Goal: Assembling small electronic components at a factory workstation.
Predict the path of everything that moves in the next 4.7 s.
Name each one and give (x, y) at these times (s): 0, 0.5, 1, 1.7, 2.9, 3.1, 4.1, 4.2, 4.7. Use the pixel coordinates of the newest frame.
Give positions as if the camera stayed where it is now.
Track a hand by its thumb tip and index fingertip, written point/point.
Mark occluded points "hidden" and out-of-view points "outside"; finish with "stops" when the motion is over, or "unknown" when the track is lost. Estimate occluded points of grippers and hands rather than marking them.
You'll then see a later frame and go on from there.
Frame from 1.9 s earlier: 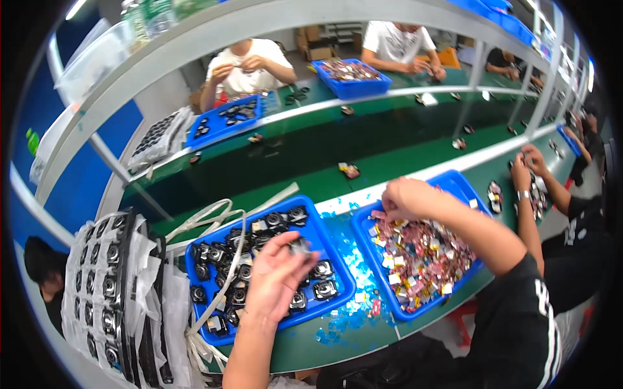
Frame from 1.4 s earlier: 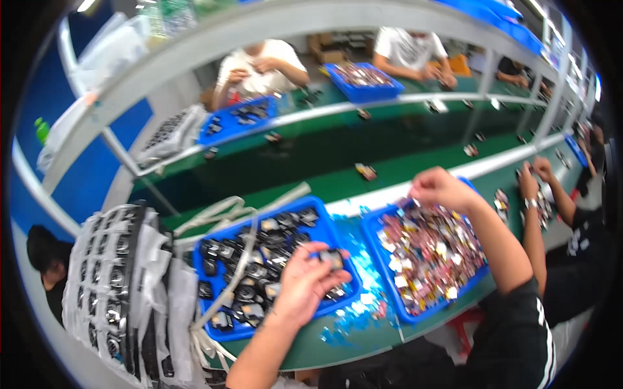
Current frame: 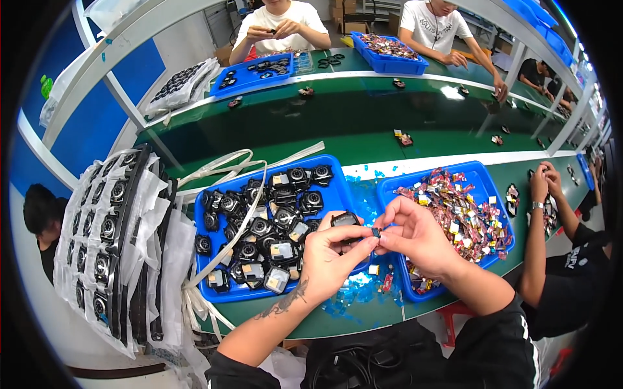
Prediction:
black plastic watch housing: (345, 222) (352, 226) (346, 225) (361, 231) (372, 232) (369, 229) (412, 224) (411, 225) (422, 218)
red circuit board with battery: (376, 233) (379, 243) (371, 233) (378, 242) (398, 250) (392, 257) hidden hidden (432, 230)
left hand: (374, 242)/(372, 233) (376, 250)/(372, 242) (373, 243)/(371, 241) (380, 255)/(379, 249) (367, 243)/(360, 223) (366, 243)/(364, 225) (372, 249)/(377, 222) (372, 249)/(376, 223) (369, 240)/(362, 204)
right hand: (380, 236)/(383, 223) (381, 238)/(382, 232) (391, 243)/(388, 234) (386, 247)/(376, 234) (384, 251)/(380, 241) (380, 249)/(379, 237) (388, 241)/(390, 239) (389, 243)/(393, 243) (400, 255)/(418, 238)

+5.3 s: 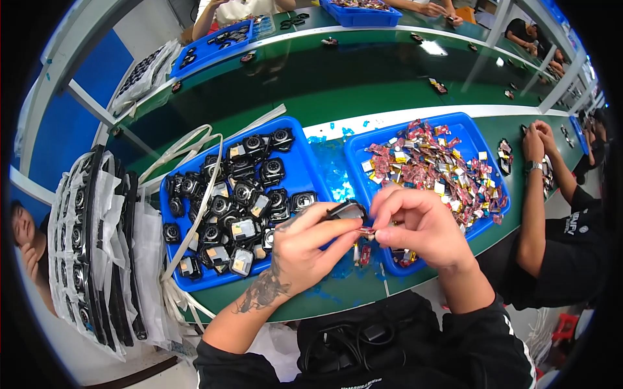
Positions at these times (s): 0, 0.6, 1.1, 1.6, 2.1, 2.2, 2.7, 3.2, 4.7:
black plastic watch housing: (347, 211) (354, 205) (370, 200) (376, 163) (357, 101) (397, 93) stops
red circuit board with battery: (366, 232) (368, 218) (366, 216) (376, 179) (350, 102) (393, 95) stops
black plastic watch housing: hidden hidden hidden hidden (275, 166) (298, 167) hidden hidden (318, 209)
red circuit board with battery: hidden hidden hidden hidden hidden hidden hidden (401, 136) (358, 223)
left hand: (351, 231)/(356, 219) (353, 230)/(358, 204) (353, 225)/(355, 194) (308, 198)/(292, 182) (272, 185)/(270, 176) (282, 185)/(287, 172) (322, 212)/(321, 185) (322, 230)/(331, 202) (353, 235)/(347, 219)
right hand: (379, 229)/(377, 222) (368, 217)/(380, 206) (363, 214)/(378, 196) (363, 163)/(363, 138) (342, 95)/(346, 78) (323, 130)/(325, 127) (394, 147)/(395, 140) (416, 135)/(409, 127) (363, 223)/(362, 216)

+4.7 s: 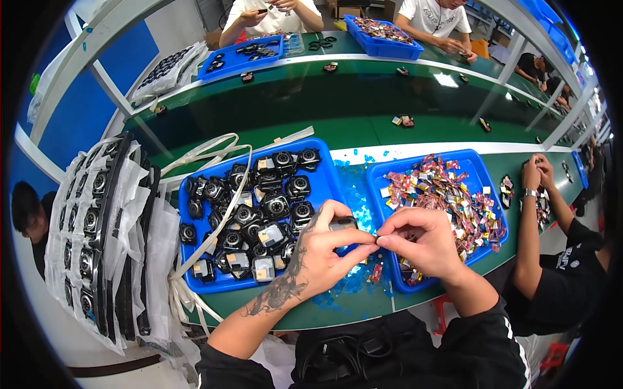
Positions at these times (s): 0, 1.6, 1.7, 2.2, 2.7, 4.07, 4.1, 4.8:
black plastic watch housing: (342, 225) hidden hidden (350, 229) (353, 217) (349, 216) (350, 217) (372, 208)
red circuit board with battery: (377, 240) hidden hidden hidden hidden (373, 227) stops
left hand: (372, 251)/(368, 236) (369, 203)/(366, 187) (340, 215)/(336, 203) (348, 224)/(343, 211) (352, 229)/(353, 211) (347, 225)/(344, 205) (346, 224)/(344, 204) (365, 224)/(366, 199)
right hand: (382, 241)/(381, 234) (396, 226)/(397, 221) (376, 239)/(375, 232) (378, 264)/(376, 258) (371, 236)/(365, 224) (380, 228)/(379, 217) (381, 228)/(379, 216) (385, 220)/(390, 214)

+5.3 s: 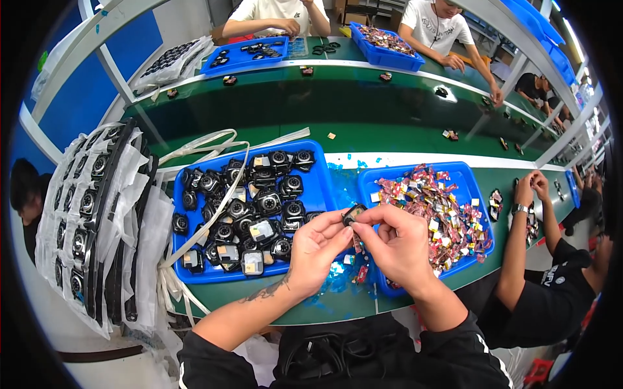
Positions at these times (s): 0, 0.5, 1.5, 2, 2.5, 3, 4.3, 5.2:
black plastic watch housing: (354, 215) (357, 214) (363, 218) (373, 229) (359, 216) (358, 225) (376, 143) (395, 133)
red circuit board with battery: (357, 243) (359, 243) (363, 246) (376, 255) (370, 236) (371, 240) (370, 148) (392, 132)
left hand: (349, 231)/(352, 209) (349, 233)/(353, 210) (348, 240)/(351, 212) (351, 247)/(354, 218) (346, 234)/(355, 214) (358, 246)/(361, 232) (300, 205)/(296, 183) (328, 214)/(327, 198)
right hand: (360, 228)/(363, 220) (361, 228)/(364, 221) (358, 234)/(365, 234) (363, 236)/(385, 231) (373, 231)/(373, 219) (381, 244)/(381, 236) (376, 150)/(383, 136) (324, 186)/(324, 200)

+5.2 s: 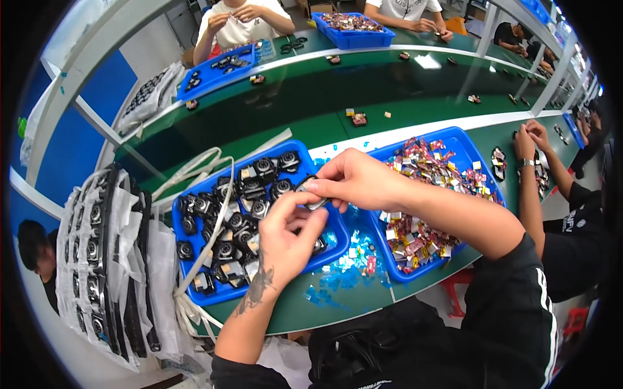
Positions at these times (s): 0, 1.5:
black plastic watch housing: (311, 192) (343, 223)
left hand: (319, 213)/(313, 197) (368, 245)/(368, 236)
right hand: (307, 185)/(312, 200) (377, 231)/(377, 226)

